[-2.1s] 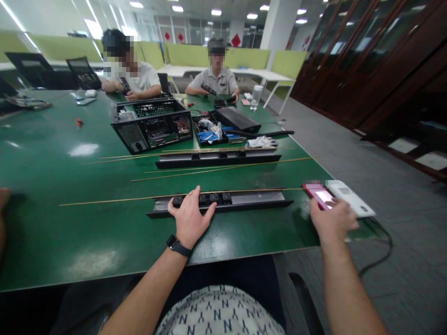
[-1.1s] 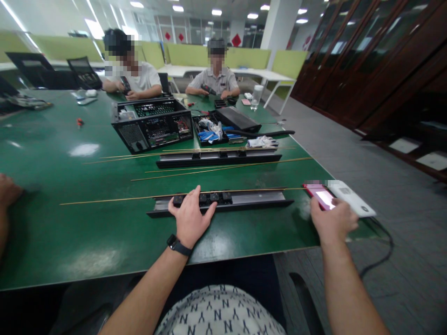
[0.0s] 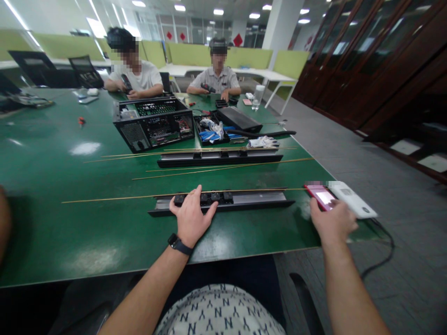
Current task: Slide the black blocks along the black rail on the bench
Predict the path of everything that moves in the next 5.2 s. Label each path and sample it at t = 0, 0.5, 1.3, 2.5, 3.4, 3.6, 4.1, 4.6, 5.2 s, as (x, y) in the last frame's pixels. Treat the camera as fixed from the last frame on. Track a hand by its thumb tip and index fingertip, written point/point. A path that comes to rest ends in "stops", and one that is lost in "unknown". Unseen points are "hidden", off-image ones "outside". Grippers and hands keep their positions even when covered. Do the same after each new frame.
black block: (228, 197) (228, 197) (228, 197) (227, 196) (239, 196) (245, 196) (248, 195) hidden hidden
long thin brass rod: (184, 194) (184, 194) (197, 192) (175, 195) stops
right hand: (312, 199)/(328, 201) (318, 202)/(329, 197) (278, 193)/(280, 187) (226, 200)/(229, 188) (237, 199)/(241, 188) (242, 199)/(247, 187) (246, 199)/(253, 186) (219, 201)/(218, 185) (223, 198)/(218, 190)

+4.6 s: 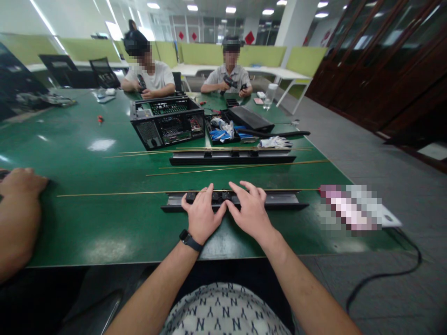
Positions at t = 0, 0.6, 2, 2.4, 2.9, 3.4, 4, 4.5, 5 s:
black block: hidden hidden (261, 195) (261, 195) (261, 195) (254, 199) (264, 198) (259, 175) (259, 175)
black block: (226, 195) (232, 195) (245, 197) (245, 197) (245, 197) (232, 173) stops
left hand: (223, 201)/(213, 185) (219, 200)/(213, 185) (220, 200)/(213, 184) (220, 200)/(214, 184) (220, 200)/(213, 184) (220, 200)/(213, 184) (220, 200)/(213, 184) (220, 200)/(213, 184) (217, 190)/(212, 177)
right hand: (230, 200)/(229, 184) (234, 198)/(229, 189) (272, 196)/(275, 188) (257, 199)/(267, 190) (243, 199)/(250, 197) (246, 199)/(251, 196) (260, 197)/(266, 196) (275, 195)/(284, 191) (282, 180)/(281, 180)

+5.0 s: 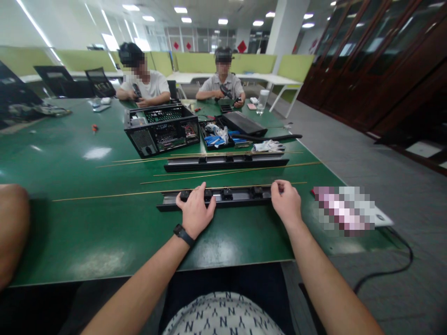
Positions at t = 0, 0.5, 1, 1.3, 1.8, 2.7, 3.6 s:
long thin brass rod: (182, 191) (184, 179) (184, 178) (190, 178) (203, 179) (212, 178) (227, 178)
left hand: (212, 196)/(206, 183) (211, 184)/(206, 174) stops
right hand: (274, 183)/(274, 183) (271, 171)/(270, 175) (272, 172)/(270, 174) (280, 172)/(278, 173) (293, 172)/(291, 172) (286, 171)/(288, 172) (294, 173)/(296, 171)

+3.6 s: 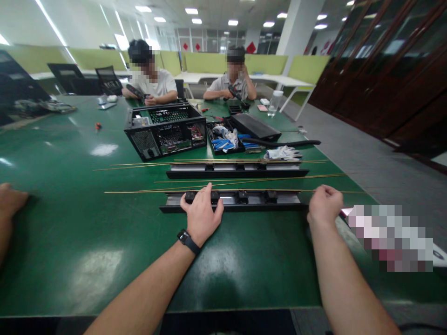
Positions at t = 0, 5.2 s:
long thin brass rod: (239, 191) (267, 191)

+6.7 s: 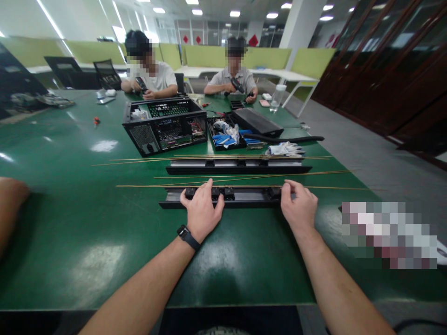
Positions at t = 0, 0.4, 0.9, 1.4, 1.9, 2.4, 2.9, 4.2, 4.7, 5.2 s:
black block: (275, 194) (274, 193) (271, 193) (264, 193) (258, 194) stops
long thin brass rod: (248, 186) (239, 186) (239, 186) (239, 187) (237, 186) (229, 186) (228, 187) (220, 187) (215, 186) (207, 187)
right hand: (287, 186)/(284, 183) (283, 187)/(278, 185) (279, 189)/(276, 185) (267, 191)/(267, 185) (274, 188)/(274, 184) (269, 191)/(268, 186) (257, 197)/(263, 187) (275, 190)/(274, 185) (278, 191)/(276, 184) (272, 192)/(271, 183)

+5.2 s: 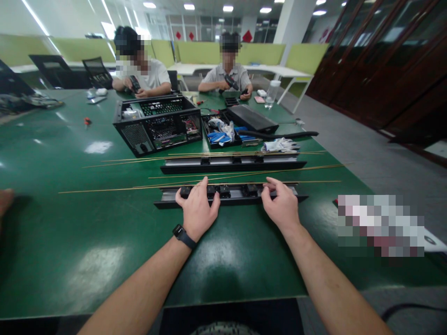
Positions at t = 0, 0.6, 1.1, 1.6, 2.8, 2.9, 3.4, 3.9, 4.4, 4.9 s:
long thin brass rod: (202, 185) (197, 186) (195, 185) (192, 184) (172, 187) (169, 187) (173, 189) (171, 188) (172, 188) (180, 188)
right hand: (267, 188)/(266, 179) (271, 186)/(270, 180) (266, 187)/(266, 178) (263, 189)/(261, 181) (265, 188)/(260, 180) (265, 188)/(261, 180) (269, 188)/(263, 185) (271, 188)/(265, 182) (268, 188)/(261, 183) (281, 184)/(278, 185)

